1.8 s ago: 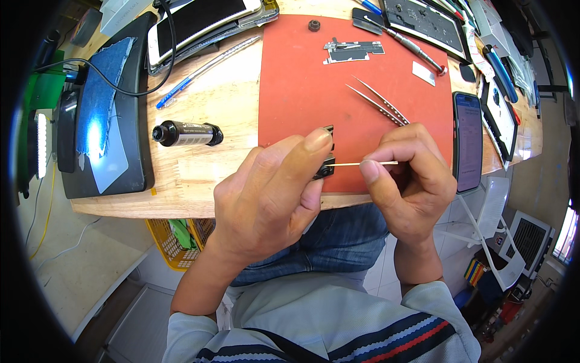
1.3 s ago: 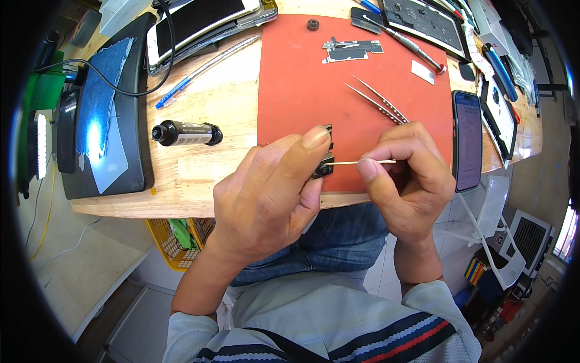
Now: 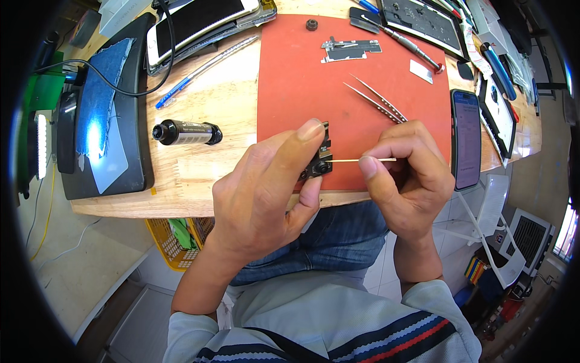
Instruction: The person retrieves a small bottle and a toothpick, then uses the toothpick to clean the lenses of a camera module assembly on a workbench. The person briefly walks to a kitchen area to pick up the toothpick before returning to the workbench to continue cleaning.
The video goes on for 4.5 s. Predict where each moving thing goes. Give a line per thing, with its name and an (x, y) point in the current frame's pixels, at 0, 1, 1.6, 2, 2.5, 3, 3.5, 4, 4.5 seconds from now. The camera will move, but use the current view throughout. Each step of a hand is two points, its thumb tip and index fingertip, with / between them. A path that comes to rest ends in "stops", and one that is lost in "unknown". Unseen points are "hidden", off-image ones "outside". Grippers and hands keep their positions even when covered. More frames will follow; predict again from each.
wooden toothpick: (360, 161) (202, 95) (201, 93) (204, 91) (204, 91) (205, 89) (205, 89) (206, 90) (211, 87)
left hand: (313, 177)/(306, 109) (321, 170)/(318, 133) (323, 169)/(319, 143) (322, 169)/(318, 139) (322, 168)/(319, 142) (323, 169)/(318, 140) (323, 170)/(319, 139) (322, 167)/(318, 140) (320, 168)/(317, 129)
right hand: (362, 160)/(371, 156) (210, 95)/(222, 78) (208, 93)/(220, 82) (206, 91)/(221, 76) (206, 91)/(217, 78) (209, 90)/(220, 79) (206, 89)/(221, 75) (209, 87)/(221, 77) (213, 82)/(228, 72)

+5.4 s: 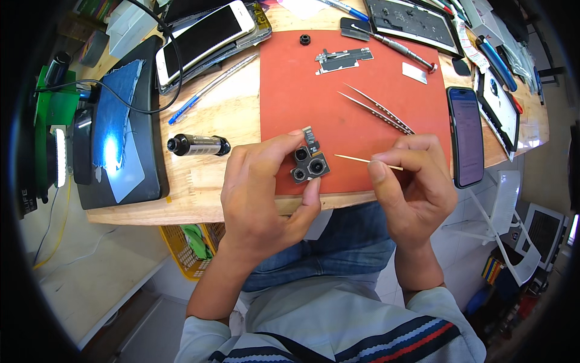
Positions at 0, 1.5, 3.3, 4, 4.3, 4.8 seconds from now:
wooden toothpick: (369, 162) (359, 177) (359, 172) stops
left hand: (306, 179)/(295, 131) (320, 181)/(299, 154) (321, 174)/(299, 149) stops
right hand: (369, 168)/(380, 158) (357, 184)/(370, 174) (358, 179)/(369, 168) stops

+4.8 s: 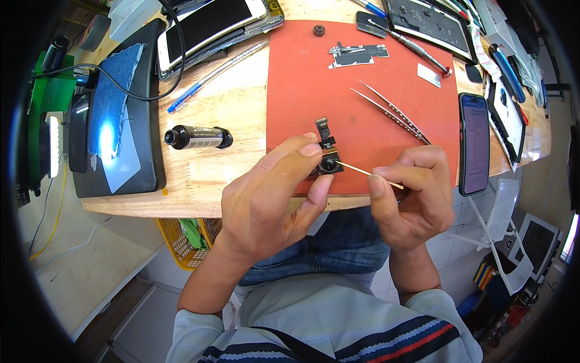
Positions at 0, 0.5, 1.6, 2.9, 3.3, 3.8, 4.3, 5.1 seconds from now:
wooden toothpick: (370, 174) (361, 121) (211, 110) (211, 109) (276, 57) (390, 174) (373, 175) (369, 172)
left hand: (327, 174)/(310, 144) (329, 171)/(319, 136) (333, 175)/(322, 148) (334, 173)/(322, 152) (330, 171)/(317, 136) (323, 170)/(298, 139) (326, 175)/(296, 147) (318, 176)/(296, 142)
right hand: (368, 180)/(379, 172) (392, 143)/(409, 127) (225, 112)/(229, 96) (223, 107)/(230, 95) (293, 64)/(313, 51) (387, 177)/(401, 172) (368, 180)/(384, 173) (365, 176)/(380, 169)

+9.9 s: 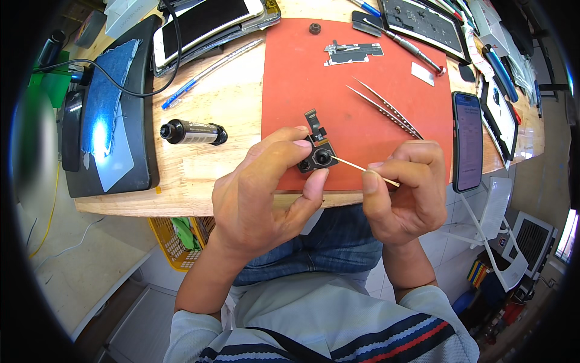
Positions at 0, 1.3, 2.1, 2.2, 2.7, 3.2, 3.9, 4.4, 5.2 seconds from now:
black phone camera module: (318, 152) (335, 154) (333, 154) (333, 154) (334, 152) (333, 150) (319, 152) stops
wooden toothpick: (365, 171) (209, 95) (198, 98) (198, 99) (202, 98) (202, 75) (389, 172) (368, 174) (365, 171)
left hand: (322, 169)/(297, 141) (331, 171)/(321, 131) (330, 168)/(320, 133) (330, 168)/(320, 133) (335, 169)/(315, 151) (329, 166)/(318, 130) (323, 165)/(299, 132) (321, 173)/(291, 142) (323, 172)/(293, 144)
right hand: (362, 176)/(377, 168) (222, 92)/(231, 80) (203, 101)/(217, 82) (203, 102)/(216, 82) (208, 102)/(221, 83) (211, 80)/(226, 61) (387, 171)/(400, 168) (365, 176)/(380, 170) (361, 175)/(377, 170)

